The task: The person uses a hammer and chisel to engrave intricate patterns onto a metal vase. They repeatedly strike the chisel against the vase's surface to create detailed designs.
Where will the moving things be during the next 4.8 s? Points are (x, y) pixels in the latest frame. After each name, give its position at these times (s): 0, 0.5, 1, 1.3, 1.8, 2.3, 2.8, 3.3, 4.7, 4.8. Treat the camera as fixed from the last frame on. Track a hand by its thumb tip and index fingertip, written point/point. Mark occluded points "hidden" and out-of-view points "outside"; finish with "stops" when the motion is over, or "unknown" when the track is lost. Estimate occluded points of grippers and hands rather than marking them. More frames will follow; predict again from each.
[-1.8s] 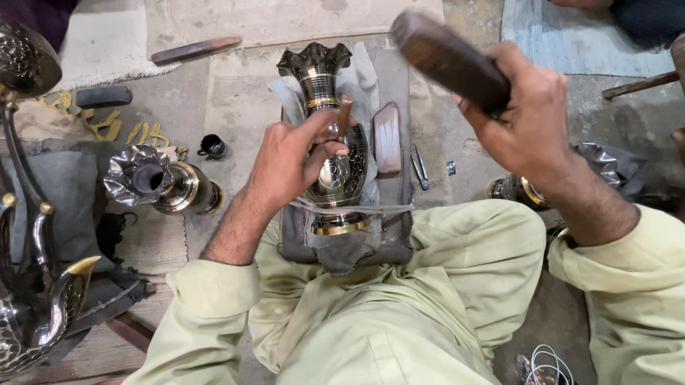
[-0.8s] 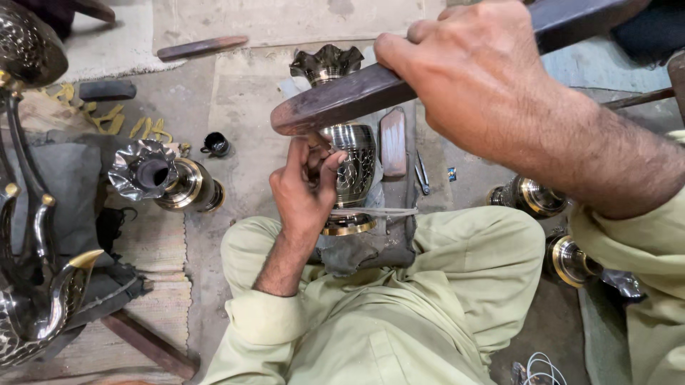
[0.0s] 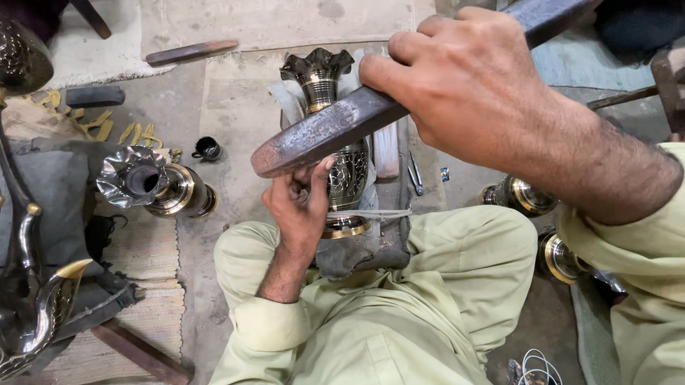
dark wooden striking bar: (428, 86) (430, 123) (448, 249) (438, 240) (441, 222) (380, 215) (380, 210) (435, 217) (475, 82) (479, 89)
small brown-handled chisel: (288, 155) (269, 161) (258, 191) (265, 189) (279, 180) (287, 189) (283, 183) (274, 159) (347, 126) (338, 123)
left hand: (326, 161)/(312, 156) (298, 166)/(279, 153) (281, 203)/(265, 181) (285, 201)/(274, 180) (293, 196)/(289, 174) (300, 208)/(295, 186) (297, 201)/(290, 179) (294, 182)/(286, 157) (345, 152)/(335, 125) (344, 150)/(334, 117)
right hand: (414, 93)/(388, 78) (425, 137)/(426, 108) (431, 237)/(433, 238) (423, 234)/(426, 236) (399, 247)/(420, 227) (373, 229)/(382, 209) (371, 226)/(380, 213) (423, 220)/(419, 203) (471, 99)/(460, 64) (466, 108)/(458, 66)

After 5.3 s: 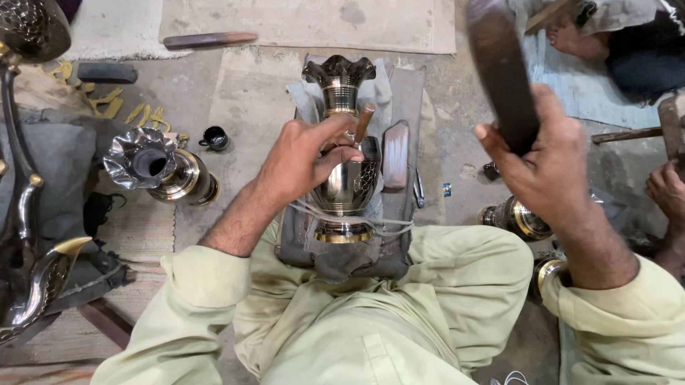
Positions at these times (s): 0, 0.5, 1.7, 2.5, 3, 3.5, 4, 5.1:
dark wooden striking bar: (516, 112) (502, 141) (492, 102) (466, 63) (428, 55) (442, 72) (477, 63) (512, 88)
small brown-handled chisel: (361, 129) (378, 139) (357, 131) (320, 124) (311, 145) (328, 133) (327, 135) (369, 126)
left hand: (363, 157)/(361, 124) (361, 155)/(370, 135) (343, 148)/(352, 127) (337, 145)/(321, 129) (332, 151)/(313, 147) (342, 153)/(330, 136) (345, 150)/(326, 146) (365, 147)/(360, 120)
right hand: (474, 134)/(495, 93) (499, 161)/(503, 125) (490, 121)/(484, 87) (445, 72)/(422, 48) (391, 62)/(368, 49) (439, 82)/(417, 54) (471, 69)/(445, 49) (508, 110)/(497, 74)

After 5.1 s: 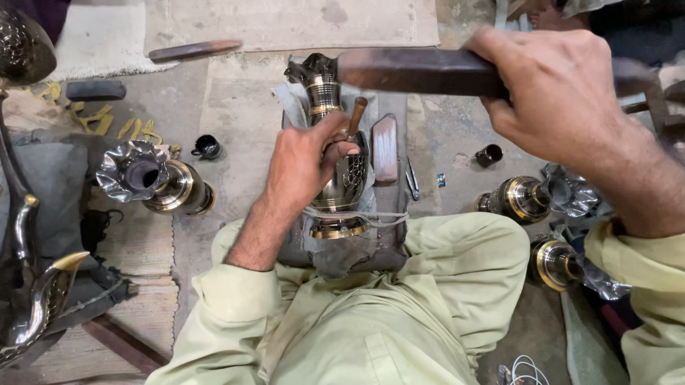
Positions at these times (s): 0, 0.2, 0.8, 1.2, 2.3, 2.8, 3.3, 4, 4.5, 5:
dark wooden striking bar: (492, 74) (496, 97) (513, 138) (477, 156) (483, 146) (497, 109) (434, 57) (407, 60) (452, 201) (434, 207)
small brown-handled chisel: (354, 122) (363, 126) (379, 138) (342, 122) (375, 148) (331, 121) (314, 129) (308, 138) (250, 191) (309, 179)
left hand: (353, 143)/(346, 117) (353, 147)/(356, 126) (364, 157)/(373, 134) (348, 149)/(338, 123) (359, 161)/(371, 139) (336, 148)/(328, 118) (329, 149)/(311, 131) (327, 154)/(308, 150) (273, 202)/(259, 181) (316, 187)/(306, 171)
right hand: (490, 96)/(476, 61) (489, 118)/(487, 79) (474, 160)/(488, 137) (463, 168)/(475, 148) (476, 153)/(488, 130) (471, 116)/(491, 93) (432, 71)/(407, 46) (404, 66)/(377, 38) (434, 207)/(434, 201) (422, 224)/(419, 206)

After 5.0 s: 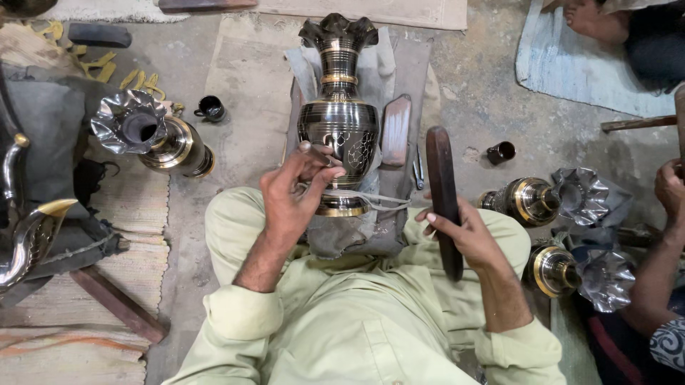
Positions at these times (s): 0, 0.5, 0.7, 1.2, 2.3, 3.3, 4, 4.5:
dark wooden striking bar: (444, 201) (463, 135) (480, 133) (502, 120) (477, 87) (534, 139) (483, 114) (395, 87)
small brown-handled chisel: (324, 157) (327, 152) (328, 150) (330, 145) (330, 150) (362, 147) (331, 152) (311, 155)
left hand: (331, 167)/(323, 149) (328, 165)/(337, 159) (330, 166)/(343, 147) (336, 153)/(328, 136) (334, 158)/(328, 141) (337, 156)/(364, 142) (327, 157)/(333, 141) (324, 160)/(313, 151)
right hand: (431, 217)/(429, 200) (456, 132)/(435, 106) (473, 144)/(454, 105) (486, 137)/(461, 99) (461, 99)/(436, 67) (497, 134)/(525, 115) (474, 124)/(452, 96) (397, 99)/(364, 63)

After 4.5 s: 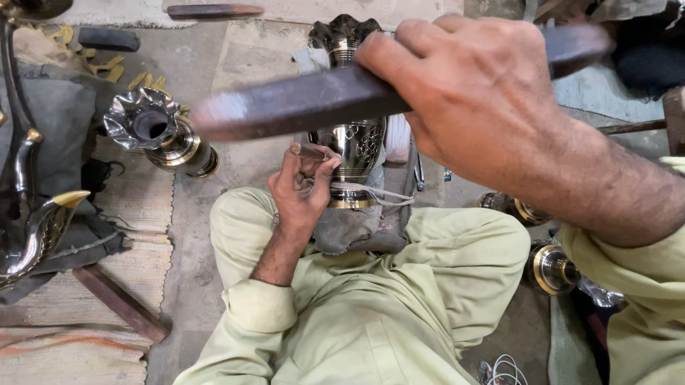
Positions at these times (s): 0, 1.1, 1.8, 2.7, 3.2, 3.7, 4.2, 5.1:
dark wooden striking bar: (407, 83) (498, 185) (508, 170) (540, 112) (515, 154) (556, 156) (495, 166) (478, 97)
small brown-handled chisel: (316, 154) (386, 157) (368, 149) (351, 148) (377, 151) (385, 141) (385, 153) (339, 134)
left hand: (329, 159)/(319, 150) (358, 162)/(383, 148) (343, 158)/(367, 144) (348, 155)/(349, 138) (357, 162)/(375, 146) (375, 157)/(384, 134) (362, 162)/(379, 144) (342, 148)/(339, 132)
right hand: (408, 95)/(377, 59) (482, 191)/(497, 163) (497, 186)/(492, 147) (509, 122)/(528, 77) (510, 165)/(504, 131) (516, 164)/(541, 151) (492, 173)/(500, 146) (475, 115)/(461, 74)

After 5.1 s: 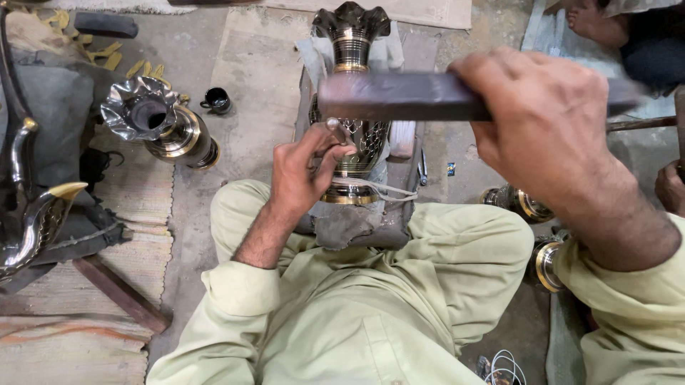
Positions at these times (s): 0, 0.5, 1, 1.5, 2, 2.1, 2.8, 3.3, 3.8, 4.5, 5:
dark wooden striking bar: (479, 96) (486, 91) (522, 106) (520, 118) (467, 188) (449, 209) (523, 155) (523, 121) (516, 79) (501, 111) (507, 107)
small brown-handled chisel: (339, 135) (343, 145) (357, 137) (371, 138) (295, 100) (309, 96) (415, 116) (405, 107) (380, 117) (340, 139) hidden
left hand: (342, 149)/(339, 132) (350, 148)/(341, 134) (357, 148)/(348, 131) (359, 154)/(366, 126) (319, 127)/(308, 101) (328, 130)/(321, 97) (400, 139)/(411, 107) (393, 130)/(395, 105) (382, 134)/(366, 118) (357, 147)/(341, 141) (352, 160)/(343, 153)
right hand: (477, 114)/(461, 73) (457, 97)/(430, 76) (504, 123)/(489, 86) (518, 133)/(513, 95) (443, 203)/(450, 187) (427, 217)/(428, 202) (485, 165)/(503, 152) (511, 132)/(526, 112) (506, 97)/(515, 69) (493, 125)/(491, 91) (484, 107)/(478, 85)

